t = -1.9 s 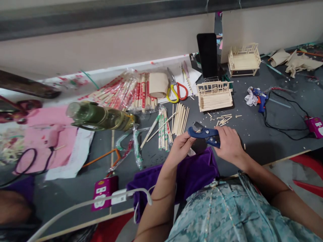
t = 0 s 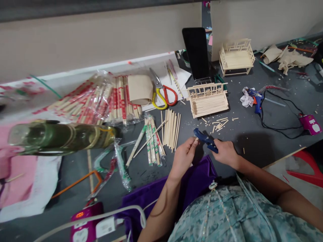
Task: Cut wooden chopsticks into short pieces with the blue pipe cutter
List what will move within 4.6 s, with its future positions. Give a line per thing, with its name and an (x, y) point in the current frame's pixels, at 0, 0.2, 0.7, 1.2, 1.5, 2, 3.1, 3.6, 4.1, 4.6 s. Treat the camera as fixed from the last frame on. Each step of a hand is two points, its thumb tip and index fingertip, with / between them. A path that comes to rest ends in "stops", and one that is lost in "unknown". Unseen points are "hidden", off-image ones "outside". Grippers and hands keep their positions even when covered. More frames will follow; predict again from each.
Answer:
blue pipe cutter: (205, 139) (210, 137) (220, 133) (223, 133) stops
short wooden chopstick piece: (195, 141) (190, 139) (184, 140) (158, 119) hidden hidden hidden hidden hidden hidden
bare wooden chopstick: (150, 138) (150, 138) (150, 138) (150, 138) (150, 138) (137, 142) (145, 120) (169, 126) (178, 129) (178, 128)
left hand: (198, 141)/(199, 146) (193, 140)/(196, 142) (186, 143)/(191, 141) (168, 126)/(170, 121) (167, 125)/(168, 116) (147, 132)/(151, 131) (146, 125)/(154, 126) (170, 133)/(173, 130) (180, 135)/(184, 135) (182, 135)/(185, 135)
right hand: (212, 149)/(213, 147) (211, 148)/(213, 147) (213, 144)/(214, 143) (215, 143)/(216, 141) stops

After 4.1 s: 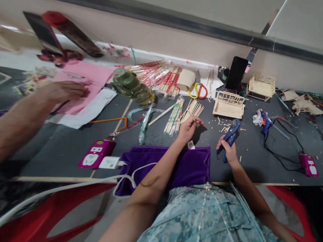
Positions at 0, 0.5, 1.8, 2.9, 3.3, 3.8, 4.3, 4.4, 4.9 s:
blue pipe cutter: (230, 134) (230, 135) (217, 136) (211, 137) stops
bare wooden chopstick: (195, 119) (196, 119) (201, 131) (195, 140) (196, 140) (195, 140) (197, 141) (197, 142) (197, 139)
left hand: (199, 121)/(201, 123) (200, 122)/(201, 123) (203, 132)/(201, 142) (202, 137)/(198, 146) (203, 136)/(198, 146) (204, 137)/(198, 146) (204, 137)/(197, 146) (203, 137)/(197, 147) (202, 135)/(201, 140)
right hand: (221, 140)/(222, 139) (221, 140)/(221, 140) (219, 147)/(221, 142) (215, 149)/(217, 139) (215, 149)/(216, 140) (215, 149)/(217, 141) (213, 149)/(215, 146) stops

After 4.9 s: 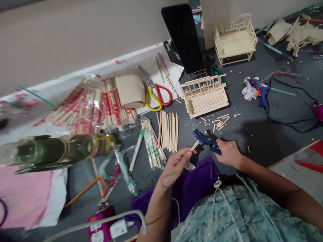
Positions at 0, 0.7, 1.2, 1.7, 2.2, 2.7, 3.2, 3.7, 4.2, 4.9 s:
blue pipe cutter: (206, 140) (207, 147) stops
bare wooden chopstick: (194, 146) (190, 155) (192, 157) (192, 157) (192, 160) (194, 158) stops
left hand: (193, 152)/(196, 154) (191, 159)/(195, 161) (192, 164)/(196, 164) (192, 163)/(196, 163) (194, 164)/(197, 164) stops
right hand: (215, 151)/(216, 147) (217, 158)/(215, 145) (218, 159)/(216, 147) (219, 159)/(217, 144) (218, 161)/(215, 145) (216, 161)/(214, 150) stops

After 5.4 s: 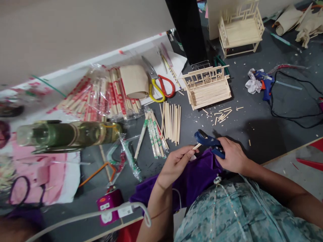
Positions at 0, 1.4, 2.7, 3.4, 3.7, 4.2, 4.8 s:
blue pipe cutter: (209, 141) (221, 132) (209, 141) (209, 136) (208, 136) (208, 136) (213, 136)
bare wooden chopstick: (196, 147) (194, 142) (197, 147) (197, 139) (196, 139) (196, 139) (192, 139)
left hand: (196, 150)/(198, 153) (194, 149)/(196, 151) (197, 150)/(200, 152) (196, 143)/(200, 146) (196, 143)/(199, 145) (196, 143)/(199, 146) (191, 145)/(194, 147)
right hand: (216, 153)/(215, 144) (222, 146)/(221, 137) (216, 152)/(216, 145) (214, 148)/(216, 143) stops

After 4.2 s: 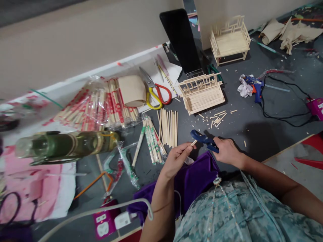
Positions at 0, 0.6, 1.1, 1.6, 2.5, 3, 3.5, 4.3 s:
blue pipe cutter: (204, 140) (209, 139) (206, 143) (205, 148) (207, 143) (207, 139) (210, 139) (207, 141)
bare wooden chopstick: (193, 143) (189, 143) (191, 150) (193, 157) (195, 147) (196, 142) (187, 137) (169, 149)
left hand: (193, 147)/(196, 150) (188, 149)/(192, 151) (192, 155)/(195, 157) (195, 159)/(198, 161) (196, 150)/(199, 152) (196, 145)/(199, 147) (186, 142)/(190, 141) (170, 145)/(174, 137)
right hand: (212, 149)/(214, 145) (213, 151)/(213, 147) (214, 155)/(212, 146) (216, 159)/(212, 145) (213, 152)/(215, 148) (212, 149)/(215, 146) (212, 149)/(215, 147) (215, 148)/(214, 133)

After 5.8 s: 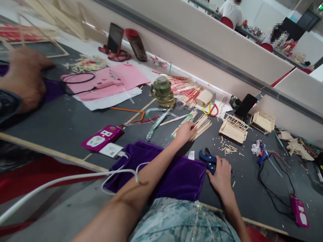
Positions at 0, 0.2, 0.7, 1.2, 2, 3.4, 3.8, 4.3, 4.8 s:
bunch of cut wooden sticks: (202, 125) (202, 125) (204, 124) (205, 123) (201, 119) (207, 120) (208, 125) (214, 121) (207, 121)
left hand: (196, 129)/(196, 131) (197, 127)/(197, 129) (206, 131)/(200, 123) (201, 126)/(201, 124) (208, 121)/(206, 119) (208, 129)/(208, 128) (211, 124)/(213, 128) (215, 131)/(211, 134) (210, 132)/(207, 130)
right hand: (209, 170)/(216, 157) (207, 170)/(214, 156) (202, 176)/(213, 157) (214, 166)/(216, 155) (216, 133)/(216, 125) (202, 117)/(201, 120) (209, 109)/(209, 114) (211, 112)/(211, 118) (197, 119)/(201, 126)

